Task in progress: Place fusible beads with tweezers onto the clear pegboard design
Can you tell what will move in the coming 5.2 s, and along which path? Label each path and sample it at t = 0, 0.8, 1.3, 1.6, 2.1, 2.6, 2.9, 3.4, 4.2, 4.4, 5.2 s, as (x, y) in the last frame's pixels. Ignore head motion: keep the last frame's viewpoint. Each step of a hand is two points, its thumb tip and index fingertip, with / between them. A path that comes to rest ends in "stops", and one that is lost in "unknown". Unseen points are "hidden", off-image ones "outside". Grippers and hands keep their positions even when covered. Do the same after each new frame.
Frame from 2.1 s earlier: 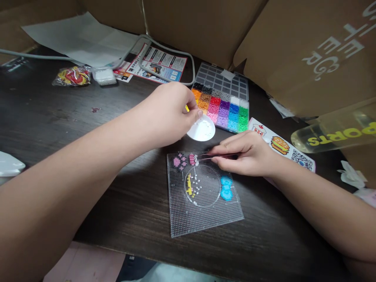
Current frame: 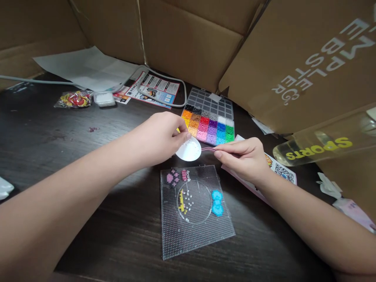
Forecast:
pink tweezers: (221, 150) (208, 176) (211, 169) (215, 155) (216, 164) (210, 175) (211, 176) (210, 176) (209, 176) (209, 177) (224, 156)
right hand: (212, 155)/(210, 151) (205, 180)/(196, 183) (209, 174)/(201, 177) (211, 157)/(205, 155) (211, 167)/(204, 167) (204, 179)/(195, 180) (203, 181)/(194, 181) (203, 180)/(197, 182) (202, 181)/(195, 182) (202, 181)/(195, 182) (220, 156)/(214, 158)

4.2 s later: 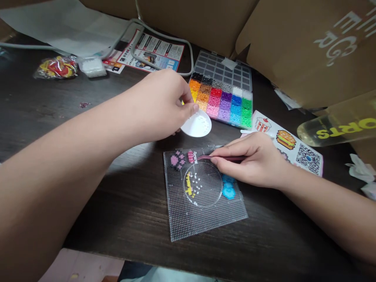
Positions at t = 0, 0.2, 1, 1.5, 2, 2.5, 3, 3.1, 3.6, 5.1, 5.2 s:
pink tweezers: (220, 157) (220, 158) (242, 132) (241, 128) (226, 152) (224, 151) (225, 150) (228, 148) (215, 137) (140, 134) (140, 127)
small white round dish: (196, 123) (195, 123) (196, 126) (199, 125) (196, 119) (194, 120) (193, 121) (191, 123) (148, 63) (110, 87) (106, 92)
left hand: (196, 107)/(188, 118) (195, 107)/(188, 117) (198, 111)/(190, 118) (199, 110)/(191, 120) (194, 105)/(188, 114) (194, 106)/(186, 115) (193, 107)/(185, 115) (192, 110)/(184, 117) (145, 45)/(139, 66) (103, 78)/(100, 87) (101, 80)/(98, 90)
right hand: (211, 163)/(203, 163) (211, 162)/(204, 164) (237, 133)/(230, 135) (236, 131)/(228, 131) (218, 151)/(207, 152) (216, 154)/(206, 155) (217, 153)/(207, 156) (220, 149)/(210, 150) (203, 145)/(205, 149) (139, 144)/(141, 151) (133, 138)/(138, 143)

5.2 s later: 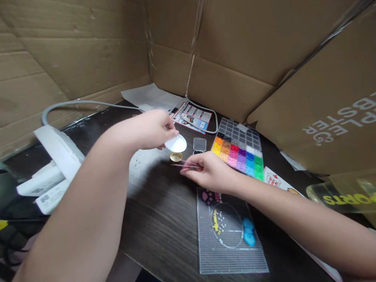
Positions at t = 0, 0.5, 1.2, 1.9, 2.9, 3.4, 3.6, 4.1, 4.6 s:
pink tweezers: (187, 165) (183, 150) (209, 141) (228, 147) (209, 138) (193, 147) (179, 151) (242, 168) (274, 183)
small white round dish: (176, 143) (162, 144) (167, 150) (172, 155) (163, 154) (158, 154) (153, 162) (155, 151) (155, 151)
small gold cup: (176, 157) (176, 157) (176, 157) (176, 157) (176, 157) (176, 157) (175, 156) (227, 176) (239, 161)
left hand: (176, 137)/(171, 141) (161, 138)/(159, 144) (169, 142)/(166, 144) (170, 142)/(167, 145) (176, 142)/(173, 144) (158, 149)/(152, 152) (152, 153)/(149, 156) (214, 186)/(217, 156) (239, 180)/(244, 166)
right hand: (182, 172)/(183, 176) (176, 158)/(180, 163) (200, 148)/(208, 160) (216, 152)/(227, 163) (202, 149)/(214, 155) (187, 158)/(190, 160) (175, 163)/(176, 158) (224, 182)/(229, 181) (265, 176)/(261, 179)

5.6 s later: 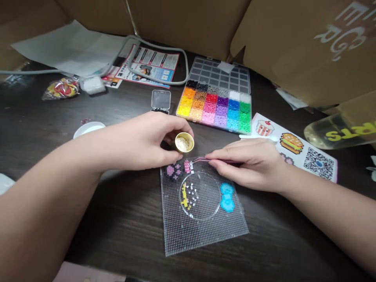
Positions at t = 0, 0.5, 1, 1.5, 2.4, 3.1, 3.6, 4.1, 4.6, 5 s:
pink tweezers: (214, 161) (215, 160) (213, 163) (215, 152) (216, 149) (217, 155) (211, 160) stops
right hand: (213, 165)/(201, 165) (209, 164)/(199, 167) (208, 166)/(197, 169) (210, 153)/(201, 155) (211, 151)/(202, 150) (213, 156)/(200, 156) (205, 163)/(195, 167) (205, 164)/(196, 167) (206, 163)/(198, 167) (205, 164)/(196, 169)

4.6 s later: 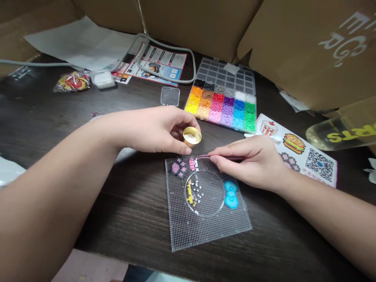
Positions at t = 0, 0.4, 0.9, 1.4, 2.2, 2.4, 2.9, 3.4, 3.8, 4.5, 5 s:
pink tweezers: (218, 157) (217, 158) (223, 141) (222, 141) (220, 163) (221, 163) (221, 161) (221, 160) (219, 140) (221, 152) (229, 185)
small gold cup: (192, 136) (193, 136) (190, 138) (188, 139) (190, 138) (190, 138) (190, 138) (190, 138) (191, 140) (189, 143) (188, 142)
right hand: (212, 159)/(205, 162) (212, 159)/(203, 164) (215, 143)/(211, 146) (213, 140)/(209, 144) (215, 166)/(209, 170) (217, 164)/(210, 169) (216, 160)/(208, 169) (217, 159)/(210, 166) (213, 141)/(205, 144) (215, 154)/(208, 157) (223, 188)/(214, 191)

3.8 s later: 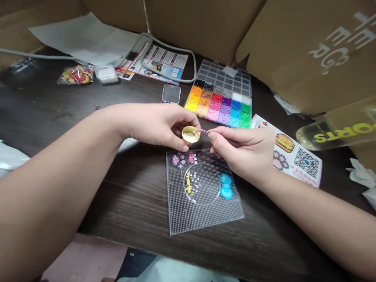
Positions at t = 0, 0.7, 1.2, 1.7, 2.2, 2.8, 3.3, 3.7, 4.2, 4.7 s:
pink tweezers: (216, 136) (217, 147) (224, 177) (217, 177) (217, 177) (221, 176) (226, 145) (222, 184) stops
left hand: (186, 150)/(192, 142) (184, 153)/(194, 147) (186, 154)/(198, 147) (187, 152)/(196, 144) (188, 154)/(197, 146) (187, 154)/(195, 146) (187, 159)/(196, 151) (187, 152)/(196, 144) (188, 153)/(197, 145) (187, 159)/(201, 147)
right hand: (211, 136)/(203, 139) (212, 148)/(205, 151) (218, 180)/(210, 182) (211, 178)/(204, 182) (211, 178)/(204, 182) (216, 175)/(209, 181) (217, 144)/(209, 146) (219, 190)/(210, 192) (216, 189)/(206, 193) (217, 187)/(208, 190)

